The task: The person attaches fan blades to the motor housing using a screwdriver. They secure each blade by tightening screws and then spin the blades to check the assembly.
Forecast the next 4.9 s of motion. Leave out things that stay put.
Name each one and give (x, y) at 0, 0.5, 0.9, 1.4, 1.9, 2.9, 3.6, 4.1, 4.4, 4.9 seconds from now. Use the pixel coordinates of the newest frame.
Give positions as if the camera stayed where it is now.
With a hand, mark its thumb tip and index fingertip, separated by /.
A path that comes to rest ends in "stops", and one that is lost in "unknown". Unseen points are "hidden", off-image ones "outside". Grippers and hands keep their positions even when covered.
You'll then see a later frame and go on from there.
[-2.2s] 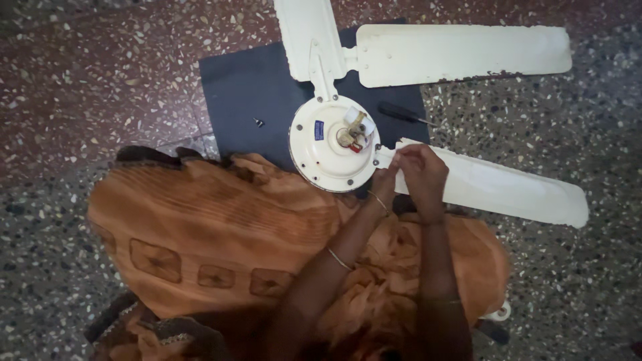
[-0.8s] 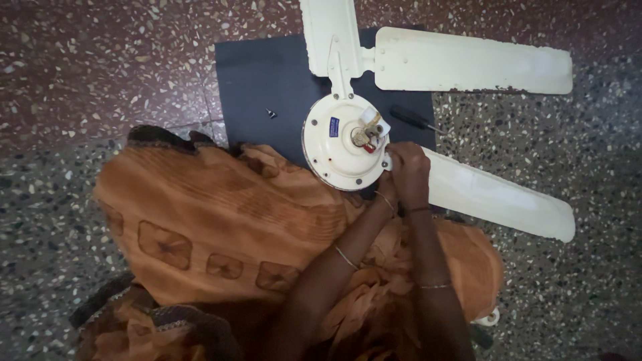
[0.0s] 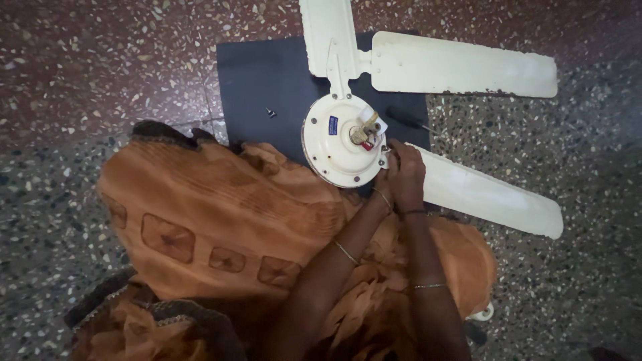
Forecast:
left hand: (393, 160)/(409, 158) (403, 165)/(410, 164) (416, 165)/(418, 162) (414, 163)/(414, 162) (408, 156)/(413, 145) (409, 158)/(415, 156) (404, 157)/(411, 150) (414, 161)/(415, 155) (407, 159)/(413, 155) (405, 158)/(407, 162)
right hand: (391, 156)/(393, 143) (388, 152)/(392, 149) (400, 149)/(400, 144) (392, 151)/(395, 149) (396, 153)/(395, 146) (395, 151)/(398, 144) (392, 151)/(392, 145) (392, 151)/(392, 147) (387, 146)/(394, 149) (409, 131)/(407, 106)

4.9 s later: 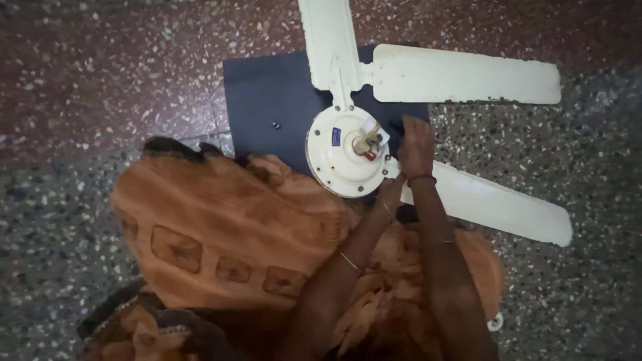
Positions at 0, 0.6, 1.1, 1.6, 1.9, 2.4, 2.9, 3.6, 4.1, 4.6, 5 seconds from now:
black-handled screwdriver: (399, 122) (451, 160) (446, 163) (442, 162) (441, 164) (443, 160) (443, 160) (427, 150) (424, 150) (420, 145) (424, 150)
left hand: (406, 167)/(408, 171) (399, 163)/(400, 163) (396, 165)/(400, 169) (401, 165)/(407, 170) (397, 167)/(400, 167) (399, 167)/(403, 168) (396, 179)/(398, 181) (341, 180)/(336, 171) stops
right hand: (407, 140)/(403, 117) (444, 163)/(476, 149) (436, 165)/(459, 149) (431, 164)/(452, 146) (424, 160)/(448, 144) (423, 155)/(446, 138) (424, 158)/(450, 137) (410, 147)/(434, 133) (415, 142)/(432, 120) (411, 147)/(430, 120) (411, 147)/(436, 121)

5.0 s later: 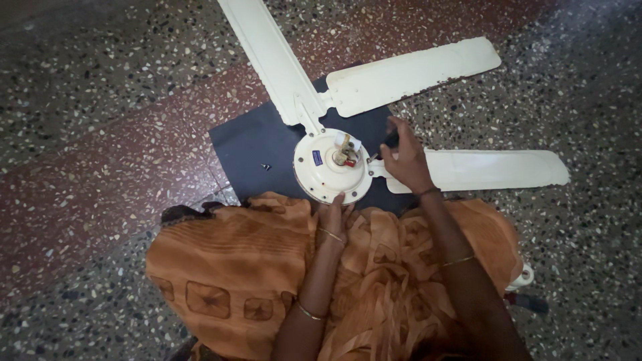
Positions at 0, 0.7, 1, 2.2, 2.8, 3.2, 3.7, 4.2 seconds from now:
black-handled screwdriver: (388, 142) (387, 143) (382, 143) (420, 158) (412, 162) (409, 160) (406, 157) (401, 154)
small metal screw: (369, 160) (368, 162) (369, 161) (380, 154) stops
small metal screw: (370, 173) (370, 173) (370, 173) (370, 173) (379, 169) stops
left hand: (343, 196)/(340, 192) (342, 194)/(337, 187) (342, 195)/(338, 190) (350, 195)/(346, 186) (348, 194)/(351, 189) stops
right hand: (383, 145)/(391, 116) (382, 145)/(389, 121) (375, 145)/(381, 121) (417, 158)/(436, 137) (407, 161)/(425, 140) (407, 161)/(419, 137) (404, 160)/(410, 131) (399, 155)/(405, 126)

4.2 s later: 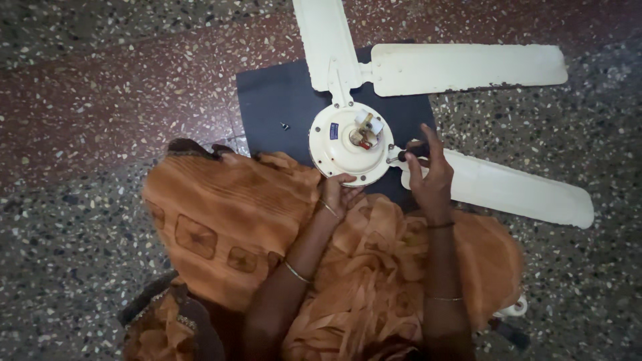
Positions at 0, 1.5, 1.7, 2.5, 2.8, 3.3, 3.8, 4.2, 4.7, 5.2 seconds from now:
right hand: (409, 153)/(424, 124) (407, 148)/(423, 122) (417, 149)/(424, 119) (408, 149)/(416, 123) (408, 144)/(425, 136) (403, 146)/(411, 128) (407, 152)/(416, 124) stops

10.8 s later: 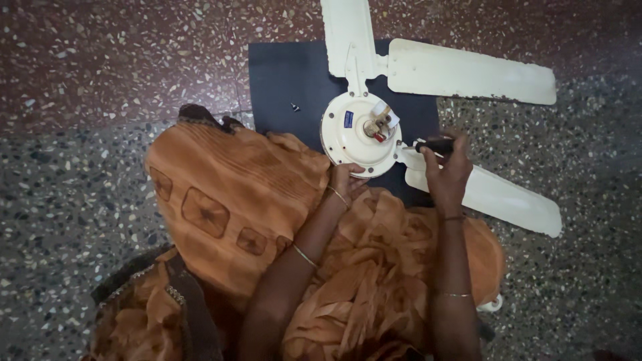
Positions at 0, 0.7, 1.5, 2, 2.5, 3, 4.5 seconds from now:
right hand: (424, 147)/(442, 131) (418, 152)/(434, 134) (418, 148)/(438, 145) (416, 149)/(427, 132) (418, 142)/(439, 138) (419, 150)/(436, 129) (420, 142)/(442, 133)

